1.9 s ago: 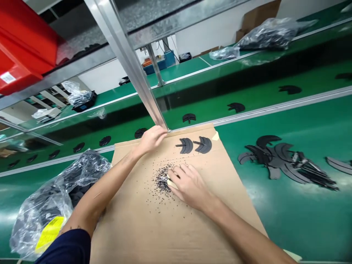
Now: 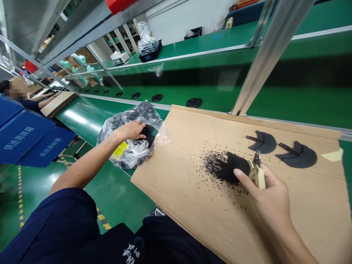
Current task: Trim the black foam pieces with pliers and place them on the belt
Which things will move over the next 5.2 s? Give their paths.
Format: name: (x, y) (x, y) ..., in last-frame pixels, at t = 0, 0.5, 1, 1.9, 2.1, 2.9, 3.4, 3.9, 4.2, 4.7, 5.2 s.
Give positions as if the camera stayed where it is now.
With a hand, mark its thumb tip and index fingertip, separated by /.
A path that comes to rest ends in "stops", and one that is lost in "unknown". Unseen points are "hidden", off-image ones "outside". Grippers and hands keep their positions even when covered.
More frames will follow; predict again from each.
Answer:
cutting pliers with cream handles: (258, 171) (257, 173) (260, 174) (250, 175) (250, 174) (250, 176) (242, 182) (239, 185) (240, 189) stops
black crescent piece with stem: (233, 167) (231, 168) (231, 170) (228, 179) (228, 178) (228, 176) (222, 177) (217, 178) stops
black rounded foam piece: (146, 131) (151, 133) (175, 141) (217, 168) (217, 167) (216, 168) (216, 172) (212, 172) stops
left hand: (146, 136)/(145, 129) (153, 136)/(157, 128) (180, 137)/(175, 137) (219, 166)/(226, 152) (218, 166)/(227, 150) (219, 168)/(223, 162) (221, 176)/(226, 168) (220, 176)/(226, 168) (220, 177)/(227, 167) (220, 178)/(225, 170) (221, 180)/(226, 170)
right hand: (233, 163)/(252, 178) (234, 165)/(252, 179) (236, 168)/(250, 178) (231, 170)/(237, 174) (230, 169)/(234, 171) (229, 171)/(235, 169) (227, 174)/(230, 175) (229, 177)/(228, 175) (229, 179)/(227, 179) (225, 181)/(225, 180) (225, 181)/(225, 179)

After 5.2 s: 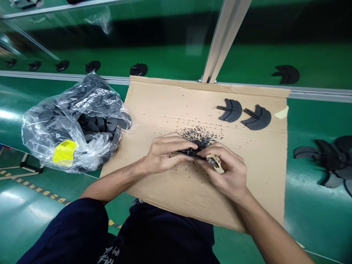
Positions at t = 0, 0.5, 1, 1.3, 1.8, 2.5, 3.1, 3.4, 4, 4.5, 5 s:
cutting pliers with cream handles: (215, 163) (213, 161) (215, 161) (211, 164) (218, 154) (209, 152) (212, 152) (207, 147) (204, 163) (214, 150) (212, 152)
black crescent piece with stem: (192, 153) (189, 155) (191, 156) (189, 162) (190, 147) (188, 149) (188, 149) (188, 146) (192, 148) (193, 150) (194, 152)
black rounded foam piece: (185, 152) (181, 155) (184, 158) (182, 164) (182, 149) (182, 149) (181, 149) (181, 146) (187, 148) (188, 150) (188, 153)
left hand: (196, 159)/(200, 148) (199, 160)/(195, 153) (190, 151)/(195, 150) (193, 158)/(195, 159) (195, 154)/(197, 143) (193, 154)/(198, 145) (194, 156)/(197, 146) (193, 149)/(198, 140) (189, 148)/(194, 144) (187, 146)/(198, 142) (188, 148)/(200, 145)
right hand: (200, 157)/(200, 157) (199, 156)/(199, 157) (198, 157)/(199, 157) (198, 160)/(198, 161) (204, 150)/(205, 146) (209, 148)/(204, 145) (213, 147)/(206, 146) (211, 144)/(208, 140) (203, 154)/(198, 153) (217, 146)/(210, 141) (216, 144)/(210, 143)

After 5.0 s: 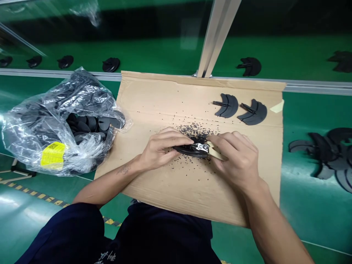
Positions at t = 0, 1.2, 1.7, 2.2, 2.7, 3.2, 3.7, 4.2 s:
cutting pliers with cream handles: (208, 149) (211, 144) (206, 144) (200, 149) (199, 150) (226, 153) (216, 145) (226, 140)
black crescent piece with stem: (190, 150) (189, 141) (168, 50) (172, 67) (158, 64) stops
black rounded foam piece: (185, 150) (180, 144) (165, 53) (169, 69) (155, 65) stops
black crescent piece with stem: (250, 66) (250, 66) (250, 66) (250, 66) (252, 68) (214, 133) (200, 142) (206, 146)
left hand: (185, 146)/(196, 143) (186, 146)/(188, 138) (169, 51)/(171, 50) (174, 56)/(172, 55) (247, 67)/(251, 66) (222, 122)/(224, 124) (103, 119)/(104, 114) (102, 113)/(104, 109)
right hand: (213, 141)/(206, 140) (214, 139)/(210, 135) (214, 142)/(208, 137) (208, 150)/(204, 146) (208, 150)/(205, 148) (226, 146)/(222, 136) (198, 142)/(203, 137) (203, 139)/(210, 142)

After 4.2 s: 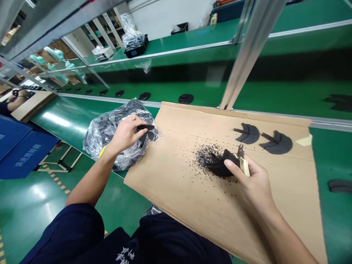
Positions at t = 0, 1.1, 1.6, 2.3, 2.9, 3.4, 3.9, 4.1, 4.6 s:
cutting pliers with cream handles: (243, 161) (229, 166) (227, 166) (228, 171) (224, 177) (223, 178) (224, 173) (224, 175) (222, 186)
black crescent piece with stem: (224, 165) (214, 168) (213, 169) (210, 170) (205, 170) (204, 170) (202, 167) (201, 170) (204, 173)
black rounded foam piece: (145, 128) (204, 164) (203, 165) (204, 168) (198, 166) (198, 166) (196, 164) (195, 167) (200, 173)
left hand: (146, 128)/(148, 126) (209, 163)/(212, 151) (209, 164)/(211, 157) (208, 169)/(213, 162) (207, 172)/(211, 160) (206, 171)/(209, 165) (207, 169)/(208, 162) (209, 176)/(208, 167) (204, 170)/(208, 171)
right hand: (222, 157)/(229, 163) (213, 162)/(213, 161) (210, 164)/(213, 166) (211, 167)/(217, 165) (213, 172)/(210, 170) (212, 173)/(209, 172) (208, 171)/(211, 166) (210, 172)/(210, 169) (214, 178)/(210, 176)

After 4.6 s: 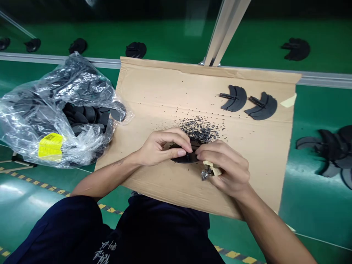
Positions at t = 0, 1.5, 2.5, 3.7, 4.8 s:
cutting pliers with cream handles: (210, 169) (221, 157) (232, 149) (214, 154) (224, 157)
black crescent piece with stem: (188, 153) (178, 157) hidden hidden hidden
black rounded foam piece: (183, 157) (196, 165) (215, 156) (203, 155) (200, 159)
black crescent piece with stem: (296, 49) (296, 49) (296, 49) (296, 49) (184, 123)
right hand: (200, 159)/(195, 159) (202, 154)/(206, 152) (218, 145)/(224, 152) (212, 156)/(214, 156) (209, 156)/(208, 154)

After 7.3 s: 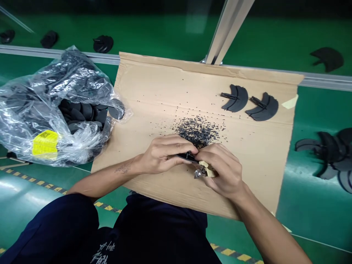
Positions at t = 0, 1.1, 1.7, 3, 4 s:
cutting pliers with cream handles: (203, 170) (206, 178) (214, 162) (208, 147) (223, 163)
black rounded foam piece: (184, 157) (182, 176) (185, 153) (179, 153) (188, 150)
black crescent piece with stem: (189, 155) (187, 172) (191, 153) (186, 152) (193, 148)
left hand: (192, 161)/(198, 154) (191, 173)/(192, 171) (184, 155)/(198, 151) (190, 158)/(198, 146) (181, 145)/(194, 142)
right hand: (197, 160)/(194, 160) (197, 167)/(194, 167) (197, 155)/(198, 155) (210, 143)/(204, 141) (206, 155)/(203, 153)

